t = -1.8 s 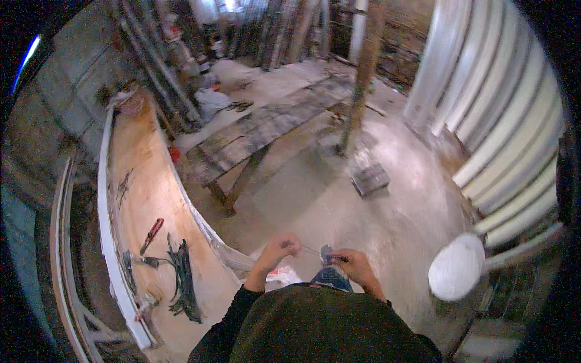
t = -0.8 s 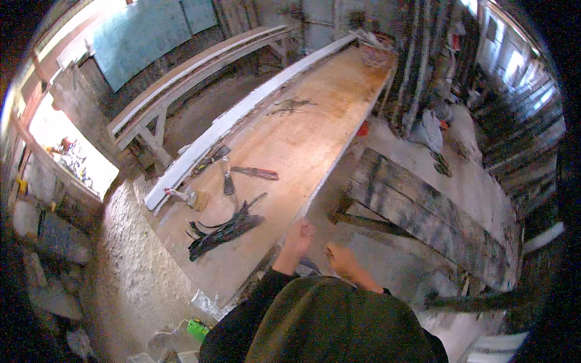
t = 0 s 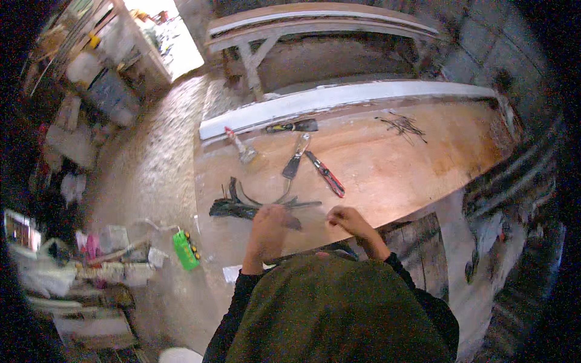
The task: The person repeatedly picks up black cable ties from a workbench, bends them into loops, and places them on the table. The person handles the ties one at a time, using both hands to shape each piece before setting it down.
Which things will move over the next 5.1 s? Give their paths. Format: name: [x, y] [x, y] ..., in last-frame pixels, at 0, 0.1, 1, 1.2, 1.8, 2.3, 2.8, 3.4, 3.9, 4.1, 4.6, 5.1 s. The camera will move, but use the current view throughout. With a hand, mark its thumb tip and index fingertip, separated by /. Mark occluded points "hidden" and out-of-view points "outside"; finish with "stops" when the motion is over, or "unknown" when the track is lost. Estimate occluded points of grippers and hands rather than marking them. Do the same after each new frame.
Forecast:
thin black looped tie: [318, 213] [351, 200] [385, 143] stops
black plastic strip: [278, 199] [278, 199] [276, 202] [278, 201] [310, 188] [339, 185] [366, 188] [388, 154] [382, 148] [346, 168] [366, 157] [363, 164]
left hand: [277, 210]/[281, 211] [257, 218]/[258, 216] [263, 227]/[262, 225] [266, 230]/[268, 228] [287, 192]/[289, 191] [332, 204]/[333, 199] [353, 195]/[351, 189] [371, 195]/[371, 181] [367, 189]/[366, 180] [363, 201]/[362, 197] [368, 184]/[364, 181] [356, 179]/[356, 178]
right hand: [330, 218]/[330, 219] [355, 192]/[354, 192] [291, 194]/[287, 193] [294, 192]/[294, 191] [333, 209]/[331, 205] [353, 215]/[353, 211] [379, 220]/[378, 216] [373, 186]/[378, 183] [374, 170]/[373, 167] [373, 184]/[365, 178] [369, 172]/[366, 169] [368, 180]/[368, 176]

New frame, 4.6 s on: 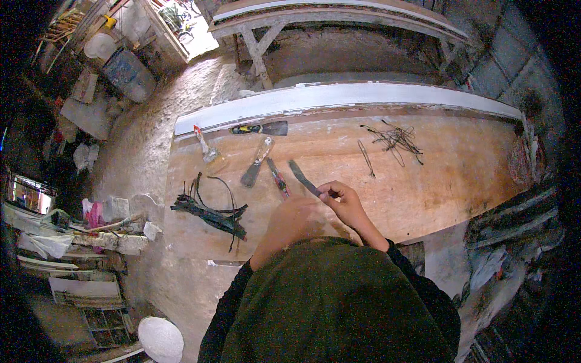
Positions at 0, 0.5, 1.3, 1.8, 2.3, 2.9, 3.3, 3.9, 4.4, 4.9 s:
black plastic strip: [307, 183] [301, 191] [296, 195] [299, 196] [302, 192] [317, 198] [316, 195] [324, 192] [316, 193] [297, 198]
left hand: [314, 211]/[312, 206] [304, 202]/[305, 200] [305, 204]/[306, 205] [304, 209]/[303, 207] [307, 213]/[303, 212] [309, 212]/[307, 202] [309, 212]/[311, 201] [323, 223]/[319, 204] [304, 208]/[303, 201] [305, 216]/[306, 209]
right hand: [322, 197]/[319, 192] [316, 206]/[318, 201] [315, 208]/[316, 208] [315, 211]/[318, 206] [313, 215]/[319, 211] [313, 215]/[322, 210] [313, 214]/[319, 210] [315, 217]/[315, 213] [316, 216]/[318, 213] [312, 216]/[313, 212]

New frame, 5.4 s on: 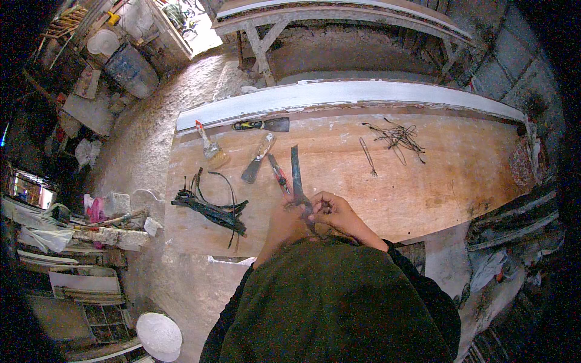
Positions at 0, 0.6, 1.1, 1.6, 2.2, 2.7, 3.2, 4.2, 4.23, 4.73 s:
black plastic strip: [300, 194] [303, 195] [304, 197] [304, 194] [309, 193] [310, 197] [205, 214] [315, 197] stops
narrow black plastic strand: hidden hidden hidden hidden hidden hidden [372, 203] [346, 185] stops
left hand: [305, 209]/[303, 200] [308, 211]/[306, 199] [308, 212]/[305, 200] [301, 207]/[302, 203] [310, 210]/[310, 206] [310, 210]/[311, 204] [188, 209]/[191, 207] [313, 215]/[311, 211] [313, 215]/[311, 211] [316, 214]/[315, 206]
right hand: [312, 214]/[312, 209] [314, 211]/[314, 206] [314, 214]/[317, 209] [315, 207]/[317, 209] [317, 212]/[320, 209] [319, 209]/[324, 205] [373, 193]/[378, 192] [320, 213]/[322, 214] [320, 213]/[322, 214] [322, 207]/[325, 204]

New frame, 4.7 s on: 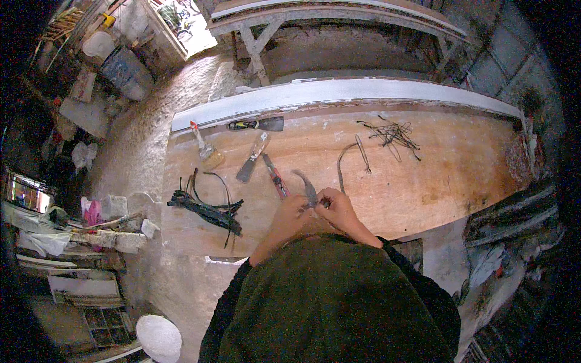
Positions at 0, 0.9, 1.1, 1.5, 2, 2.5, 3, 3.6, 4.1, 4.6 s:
black plastic strip: [310, 194] [319, 182] [302, 183] [309, 186] [312, 185] [310, 186] [258, 194] [292, 204] [308, 200] [334, 187]
narrow black plastic strand: hidden [355, 187] [347, 173] [293, 191] stops
narrow black plastic strand: hidden hidden hidden hidden hidden hidden [322, 187] [335, 179] stops
left hand: [311, 212]/[311, 204] [309, 209]/[304, 203] [305, 194]/[303, 193] [310, 196]/[310, 193] [310, 202]/[310, 199] [310, 203]/[310, 197] [234, 200]/[236, 198] [279, 203]/[278, 199] [276, 204]/[278, 198] [282, 213]/[286, 207]
right hand: [317, 205]/[320, 202] [356, 179]/[355, 177] [346, 179]/[347, 172] [318, 195]/[323, 177] [319, 200]/[319, 200] [318, 203]/[321, 200] [348, 188]/[353, 187] [324, 191]/[328, 169] [328, 198]/[333, 208] [392, 168]/[382, 167]

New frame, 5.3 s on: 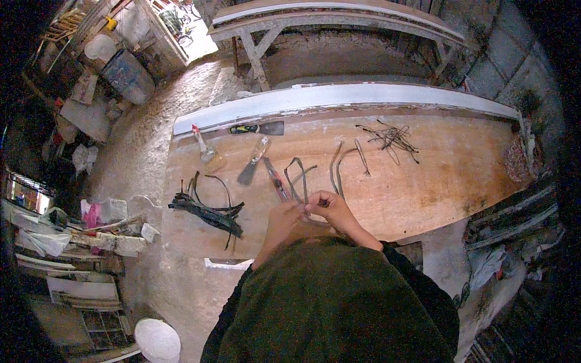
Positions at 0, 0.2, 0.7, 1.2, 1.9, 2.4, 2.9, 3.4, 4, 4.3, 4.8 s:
black plastic strip: [300, 177] [299, 183] [282, 199] [258, 216] [255, 244] [281, 291] [310, 345] outside [295, 342] [268, 312] [246, 281]
left hand: [302, 207]/[304, 209] [302, 212]/[306, 210] [293, 219]/[296, 217] [271, 235]/[275, 234] [256, 268]/[257, 264] [272, 302]/[272, 297] [310, 347]/[309, 344] outside [297, 340]/[298, 330] [270, 313]/[272, 292] [248, 284]/[247, 275]
right hand: [308, 209]/[309, 208] [309, 211]/[312, 208] [303, 230]/[301, 221] [288, 247]/[282, 240] [262, 272]/[265, 266] [275, 308]/[270, 308] [319, 345]/[317, 341] outside [298, 353]/[293, 353] [274, 326]/[273, 322] [252, 282]/[252, 280]

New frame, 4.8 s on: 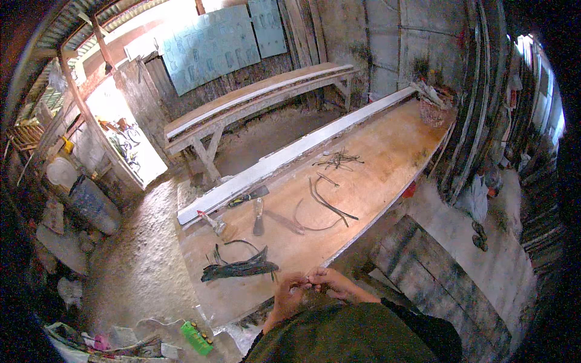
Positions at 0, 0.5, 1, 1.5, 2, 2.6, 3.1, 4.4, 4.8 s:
black plastic strip: [306, 282] [306, 258] [325, 224] [335, 212] [331, 207] [319, 218] [316, 221] [316, 210] [317, 209]
left hand: [308, 286]/[304, 278] [308, 259]/[290, 245] [327, 224]/[317, 216] [332, 211]/[330, 210] [331, 206]/[328, 204] [315, 216]/[314, 215] [301, 216]/[301, 216] [312, 215]/[305, 214] [312, 213]/[300, 208]
right hand: [311, 277]/[310, 279] [311, 257]/[309, 255] [330, 225]/[331, 221] [338, 207]/[336, 209] [334, 206]/[331, 208] [319, 212]/[320, 209] [313, 213]/[317, 210] [321, 197]/[321, 198] [324, 199]/[322, 201]

